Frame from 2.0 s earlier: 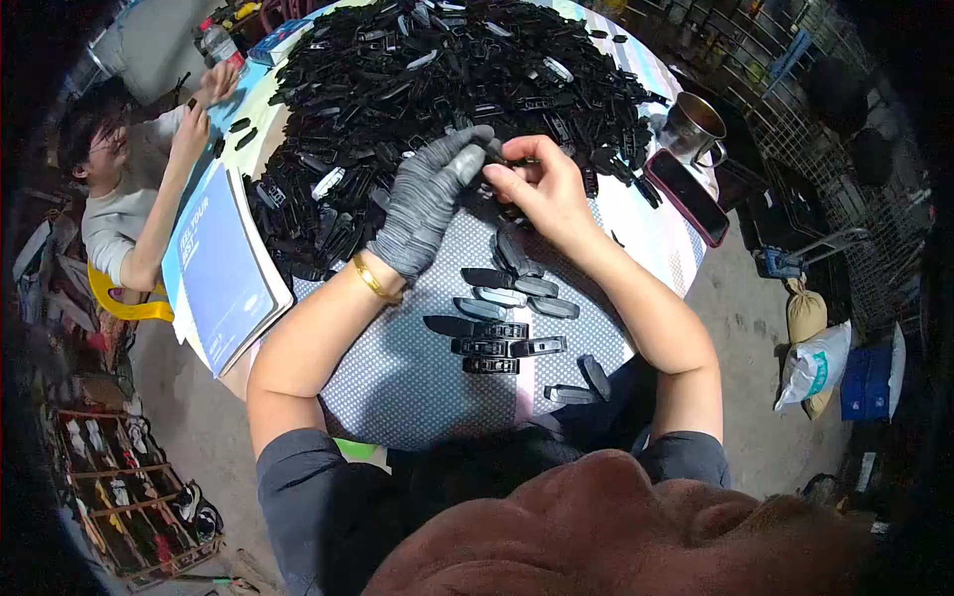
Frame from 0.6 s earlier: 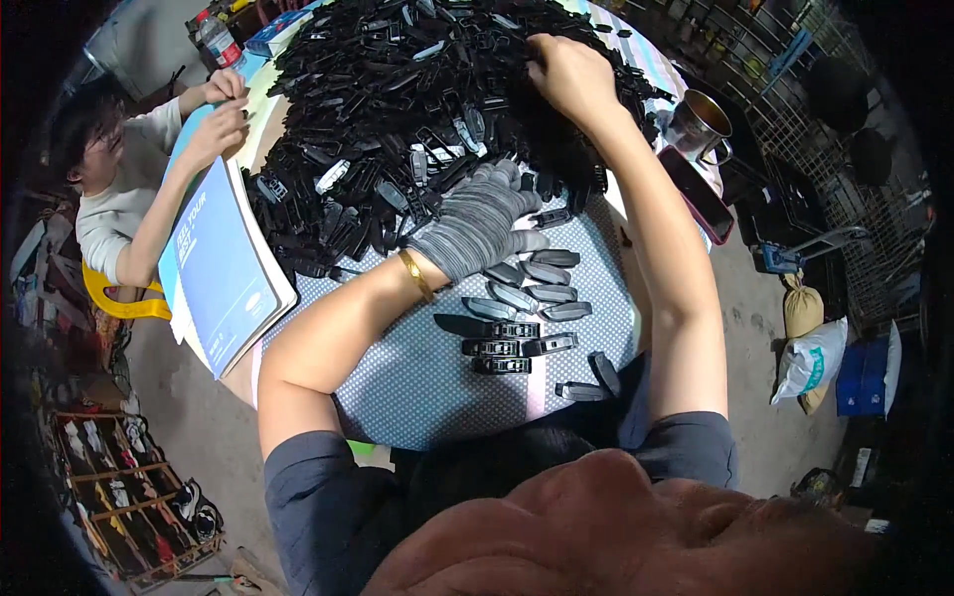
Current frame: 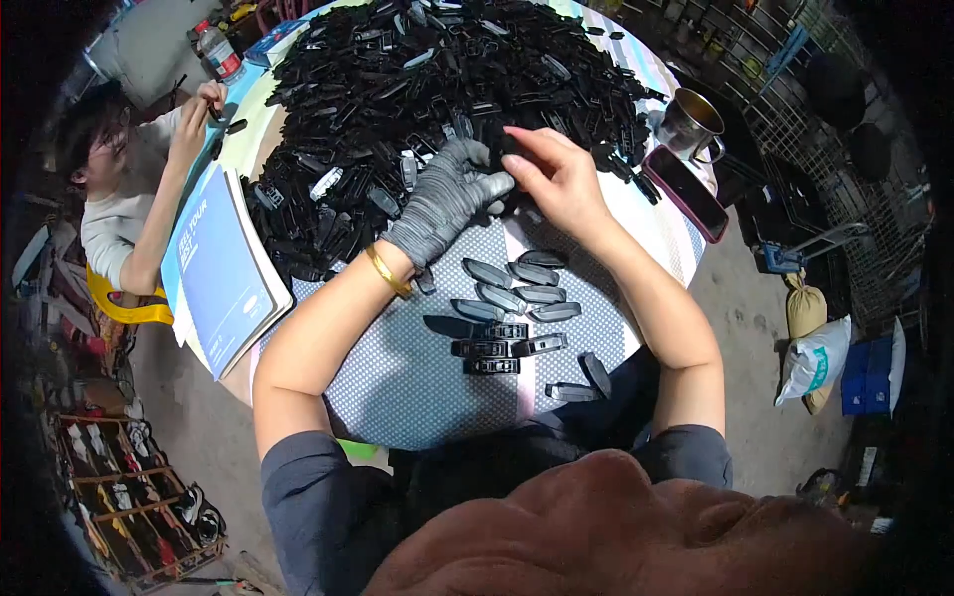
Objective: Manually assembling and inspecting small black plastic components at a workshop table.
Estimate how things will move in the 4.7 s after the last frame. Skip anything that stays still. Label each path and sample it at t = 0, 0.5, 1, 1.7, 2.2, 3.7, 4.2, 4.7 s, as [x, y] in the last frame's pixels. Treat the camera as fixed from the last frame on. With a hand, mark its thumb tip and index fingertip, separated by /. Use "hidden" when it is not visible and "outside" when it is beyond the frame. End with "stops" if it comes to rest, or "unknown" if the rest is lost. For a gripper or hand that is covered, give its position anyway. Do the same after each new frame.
black plastic clip: [496, 158] [502, 156] [500, 163] [502, 161] [503, 169] hidden [502, 311] [502, 311]
left hand: [508, 178]/[497, 163] [501, 174]/[504, 147] [492, 180]/[491, 148] [487, 171]/[492, 139] [493, 165]/[497, 146] [507, 278]/[500, 244] [468, 213]/[473, 203] [457, 205]/[460, 193]
right hand: [506, 162]/[504, 131] [511, 176]/[509, 146] [507, 182]/[511, 153] [510, 182]/[517, 152] [497, 194]/[506, 159] [517, 168]/[511, 156] [488, 167]/[473, 162] [493, 204]/[492, 184]

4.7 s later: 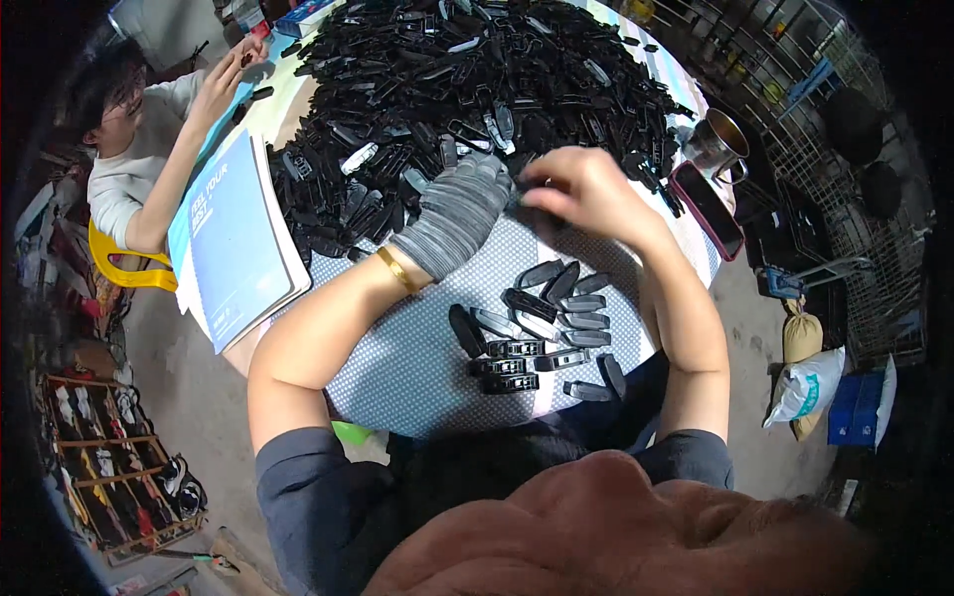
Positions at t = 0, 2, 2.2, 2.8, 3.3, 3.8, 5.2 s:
black plastic clip: [516, 182] [539, 182] [495, 284] stops
black plastic clip: hidden hidden hidden [492, 161] [512, 163] [509, 155] [507, 253]
left hand: [490, 196]/[493, 185] [529, 215]/[538, 185] [534, 242]/[524, 233] [491, 175]/[477, 152] [496, 157]/[498, 128] [503, 160]/[503, 123] [476, 191]/[474, 176]
right hand: [530, 199]/[530, 179] [543, 179]/[536, 166] [528, 171]/[523, 158] [539, 158]/[523, 149] [526, 163]/[512, 155] [506, 179]/[504, 168] [477, 105]/[495, 92]

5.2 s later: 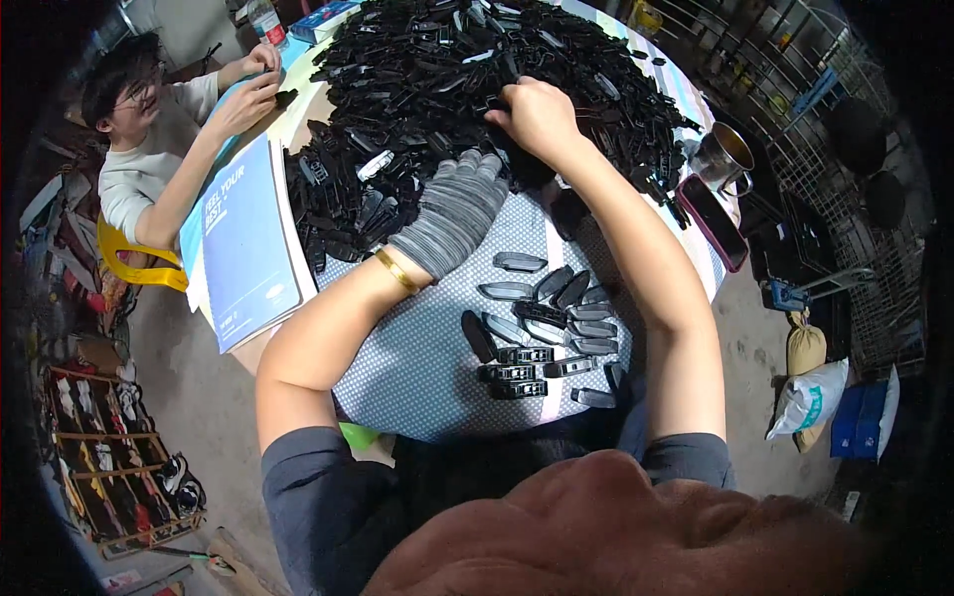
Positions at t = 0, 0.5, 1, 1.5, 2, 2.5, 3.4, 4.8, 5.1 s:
black plastic clip: hidden [508, 166] [524, 168] [536, 180] [542, 192] [535, 176] [505, 279] stops
left hand: [488, 201]/[487, 187] [511, 174]/[517, 156] [517, 183]/[519, 155] [514, 161]/[529, 145] [521, 184]/[541, 164] [520, 178]/[524, 157] [524, 186]/[508, 170] [539, 163]/[539, 140] [534, 147]/[548, 130]
right hand: [491, 118]/[508, 105] [551, 114]/[537, 105] [532, 168]/[525, 171] [504, 206]/[520, 205] [510, 208]/[525, 203] [538, 190]/[540, 164] [590, 145]/[577, 118] [547, 176]/[551, 149] [529, 183]/[530, 173]

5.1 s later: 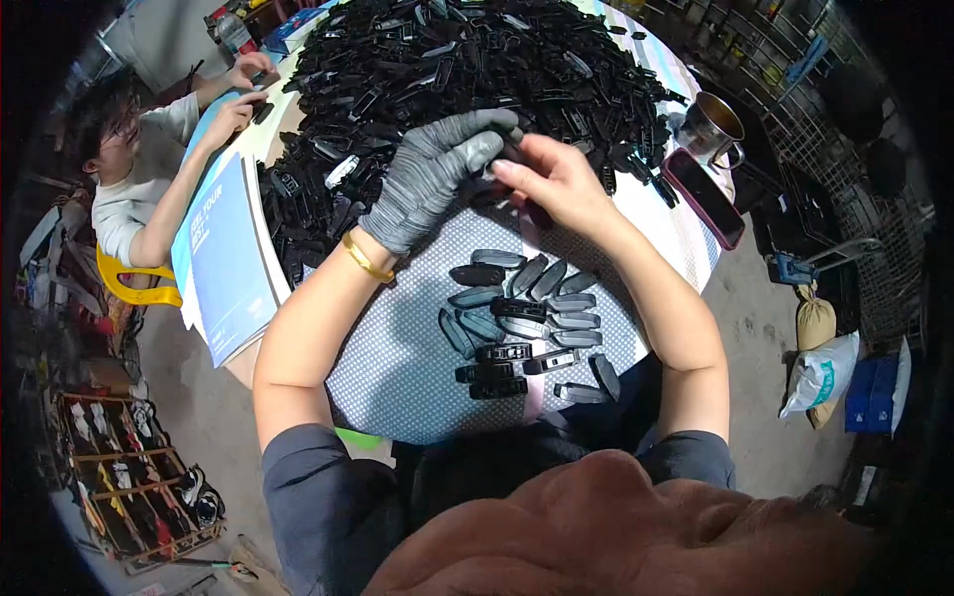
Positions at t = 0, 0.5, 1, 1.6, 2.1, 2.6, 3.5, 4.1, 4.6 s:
black plastic clip: [507, 150] [482, 217] [461, 275] stops
black plastic clip: hidden hidden hidden [493, 136] [511, 150] [503, 152] [510, 248] stops
black plastic clip: hidden hidden hidden hidden hidden hidden hidden [488, 160] [509, 144]
left hand: [489, 135]/[504, 115] [526, 234]/[535, 205] [524, 220]/[530, 197] [493, 141]/[501, 126] [504, 154]/[510, 134] [487, 137]/[504, 125] [512, 196]/[508, 171] [482, 154]/[493, 137] [505, 163]/[509, 146]
right hand: [493, 173]/[496, 162] [508, 215]/[490, 189] [534, 132]/[517, 108] [514, 147]/[510, 139] [517, 147]/[520, 140] [493, 174]/[505, 168] [529, 72]/[531, 68] [507, 165]/[503, 151] [519, 160]/[526, 143]

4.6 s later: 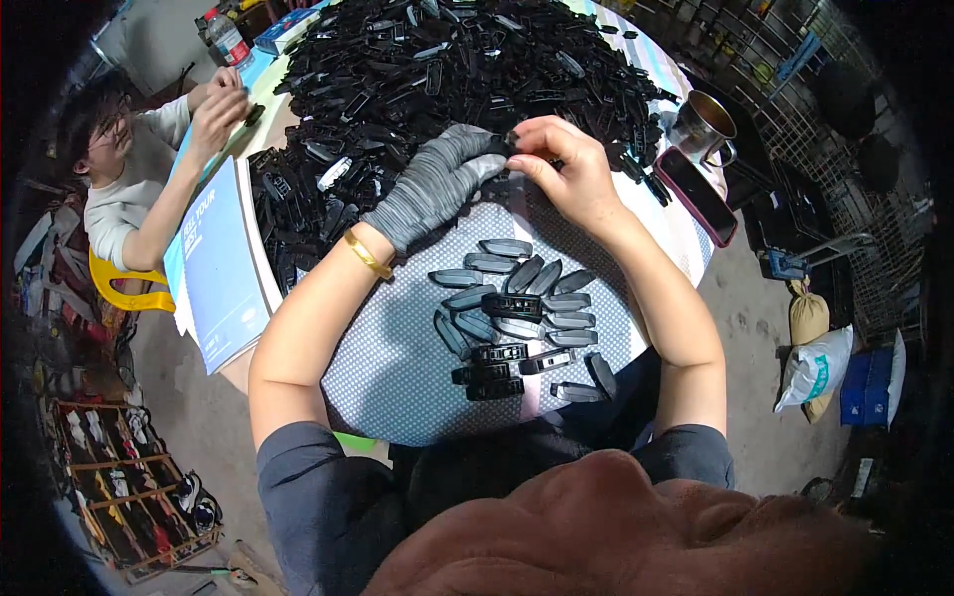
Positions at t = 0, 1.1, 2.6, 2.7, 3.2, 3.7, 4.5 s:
black plastic clip: [504, 145] [499, 160] [528, 277] stops
black plastic clip: hidden hidden [504, 131] [502, 133] [509, 140] [507, 152] [518, 234]
left hand: [499, 164]/[503, 147] [489, 147]/[499, 134] [496, 145]/[499, 124] [495, 146]/[496, 122] [498, 142]/[502, 117] [496, 143]/[511, 127] [460, 170]/[477, 149]
right hand: [513, 161]/[521, 144] [486, 182]/[510, 182] [515, 140]/[516, 117] [514, 146]/[514, 121] [505, 159]/[515, 134] [493, 172]/[522, 184] [510, 108]/[513, 99]

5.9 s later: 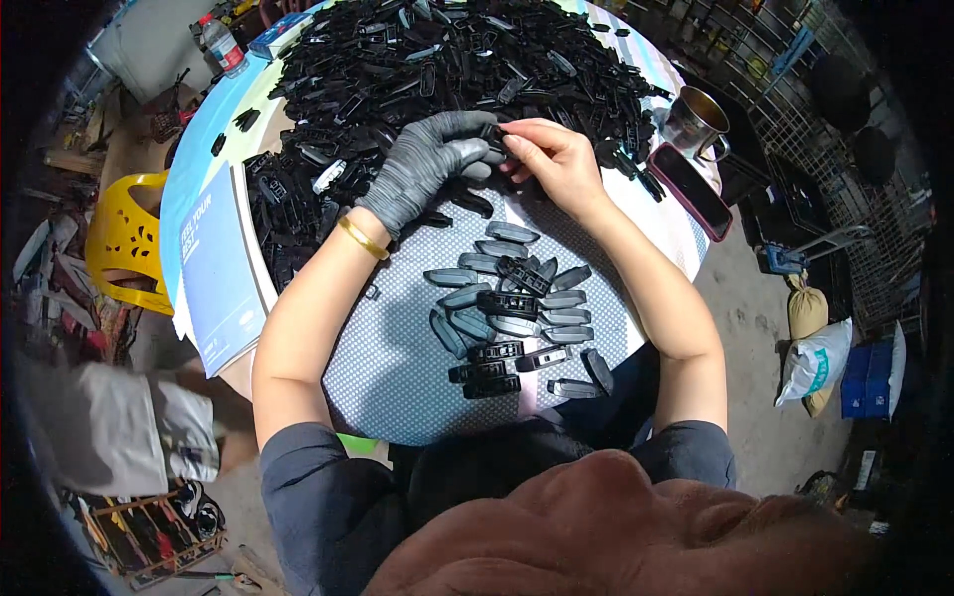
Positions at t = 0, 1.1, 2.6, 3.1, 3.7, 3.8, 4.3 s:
black plastic clip: [493, 140] hidden [455, 276] [455, 276] [455, 276] [455, 276] hidden
left hand: [479, 141]/[489, 122] [507, 200]/[519, 177] [481, 152]/[484, 123] [478, 148]/[483, 121] [487, 143]/[499, 127] [486, 146]/[499, 126] [504, 308]/[518, 267]
right hand: [506, 140]/[495, 131] [481, 207]/[491, 194] [502, 158]/[502, 126] [504, 158]/[502, 130] [487, 176]/[497, 174] [485, 174]/[499, 165] [447, 223]/[437, 209]

